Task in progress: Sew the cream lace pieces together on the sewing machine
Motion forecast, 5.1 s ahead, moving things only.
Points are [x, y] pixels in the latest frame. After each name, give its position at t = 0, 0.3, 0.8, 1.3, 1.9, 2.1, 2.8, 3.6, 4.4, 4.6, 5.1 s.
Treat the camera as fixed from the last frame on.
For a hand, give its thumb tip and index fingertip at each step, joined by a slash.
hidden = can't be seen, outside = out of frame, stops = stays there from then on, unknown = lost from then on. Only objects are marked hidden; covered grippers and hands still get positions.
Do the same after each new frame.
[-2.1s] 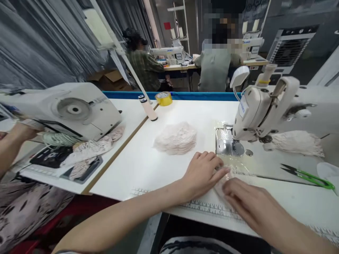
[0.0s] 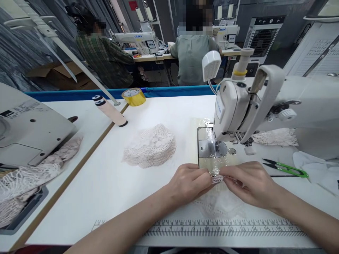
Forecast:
cream lace piece: [220, 196] [218, 195] [227, 206] [233, 187] [231, 191] [231, 191] [228, 180] [227, 173] [229, 171] [228, 171] [223, 165]
left hand: [215, 179]/[203, 191] [212, 174]/[220, 169] [221, 184]/[221, 186] [223, 179]/[224, 171] [227, 186]/[225, 170] [226, 186]/[223, 174] [224, 177]/[224, 163] [224, 173]/[224, 158] [225, 170]/[223, 156] [225, 169]/[223, 154] [226, 186]/[219, 170]
right hand: [228, 177]/[220, 176] [231, 183]/[224, 188] [230, 179]/[232, 188] [225, 158]/[225, 160] [225, 165]/[216, 153] [221, 162]/[211, 149] [232, 160]/[224, 155] [235, 158]/[225, 151] [235, 157]/[224, 149] [236, 156]/[223, 147] [231, 180]/[229, 173]

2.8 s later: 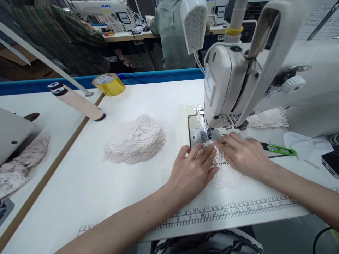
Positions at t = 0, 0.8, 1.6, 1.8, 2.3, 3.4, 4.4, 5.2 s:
cream lace piece: [221, 167] [221, 161] [222, 158] [221, 158] [216, 153] [220, 139] [212, 150] [213, 143]
left hand: [217, 165]/[217, 151] [217, 161]/[216, 146] [218, 158]/[216, 144] [218, 157]/[215, 142] [220, 174]/[212, 159] [213, 148]/[208, 154] [210, 168]/[218, 160] [207, 151]/[214, 144]
right hand: [225, 147]/[217, 143] [228, 145]/[217, 139] [228, 144]/[216, 136] [229, 142]/[215, 134] [225, 167]/[222, 160] [229, 143]/[221, 141] [226, 157]/[221, 159] [224, 143]/[217, 141]

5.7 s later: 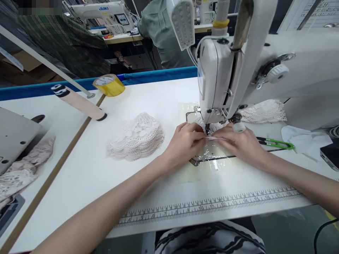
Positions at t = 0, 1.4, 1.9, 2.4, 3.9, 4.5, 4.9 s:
cream lace piece: [212, 134] [208, 134] [209, 135] [208, 133] [203, 130] [203, 133] [206, 144]
left hand: [205, 138]/[210, 140] [210, 151]/[210, 138] [211, 155]/[210, 141] [210, 151]/[210, 138] [203, 142]/[199, 138] [200, 138]/[201, 132] [203, 144]/[207, 139]
right hand: [218, 139]/[213, 138] [221, 138]/[213, 141] [216, 145]/[212, 142] [216, 142]/[212, 134] [226, 137]/[213, 132] [216, 148]/[206, 145] [215, 149]/[209, 149]

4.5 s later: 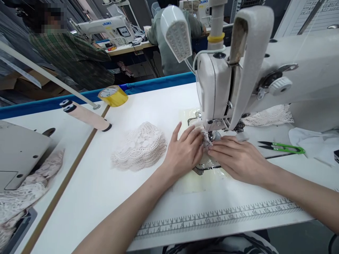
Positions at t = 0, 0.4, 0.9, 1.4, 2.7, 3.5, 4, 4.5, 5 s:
cream lace piece: [206, 140] [209, 151] [214, 154] [215, 154] [215, 148] [211, 148] [211, 142] [209, 140] [208, 137]
left hand: [203, 146]/[204, 139] [206, 152]/[211, 147] [213, 158]/[216, 149] [215, 158]/[216, 148] [213, 168]/[217, 155] [209, 158]/[214, 148] [212, 163]/[215, 153] [214, 161]/[213, 149] [216, 163]/[212, 148]
right hand: [220, 156]/[210, 153] [219, 157]/[213, 157] [224, 148]/[216, 139] [221, 148]/[217, 140] [224, 159]/[217, 158] [224, 152]/[215, 150] [222, 153]/[216, 150] [224, 149]/[215, 148] [227, 149]/[215, 148]

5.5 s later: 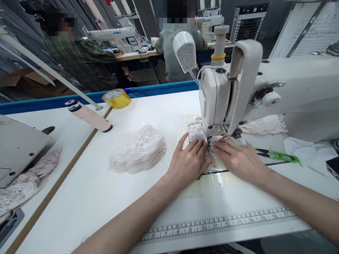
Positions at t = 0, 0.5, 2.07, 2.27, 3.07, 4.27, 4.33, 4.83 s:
cream lace piece: [204, 136] [197, 131] [204, 173] [210, 170] [224, 187] [224, 185] stops
left hand: [213, 158]/[209, 145] [209, 156]/[204, 141] [196, 153]/[193, 156] [201, 152]/[197, 157] [222, 178]/[211, 165] [210, 168]/[215, 169] [209, 167]/[215, 170] [208, 167]/[213, 171]
right hand: [225, 151]/[213, 147] [230, 148]/[219, 143] [229, 186]/[221, 190] unknown

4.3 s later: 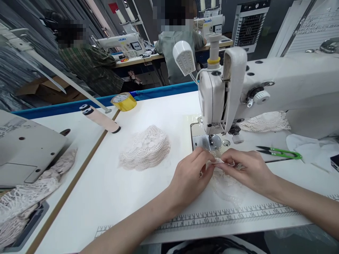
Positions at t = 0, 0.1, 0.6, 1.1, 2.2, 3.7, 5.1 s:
cream lace piece: [224, 179] [223, 180] [222, 179] [224, 181] [242, 202] [218, 155] [215, 146]
left hand: [211, 164]/[215, 165] [210, 163]/[215, 166] [209, 163]/[213, 167] [210, 165]/[213, 169] [222, 179]/[222, 187] [217, 166]/[216, 152] [208, 158]/[216, 151]
right hand: [220, 164]/[223, 167] [220, 164]/[223, 167] [224, 165]/[218, 158] [224, 167]/[217, 162] [229, 171]/[233, 176] [220, 151]/[216, 141] [224, 154]/[219, 149]

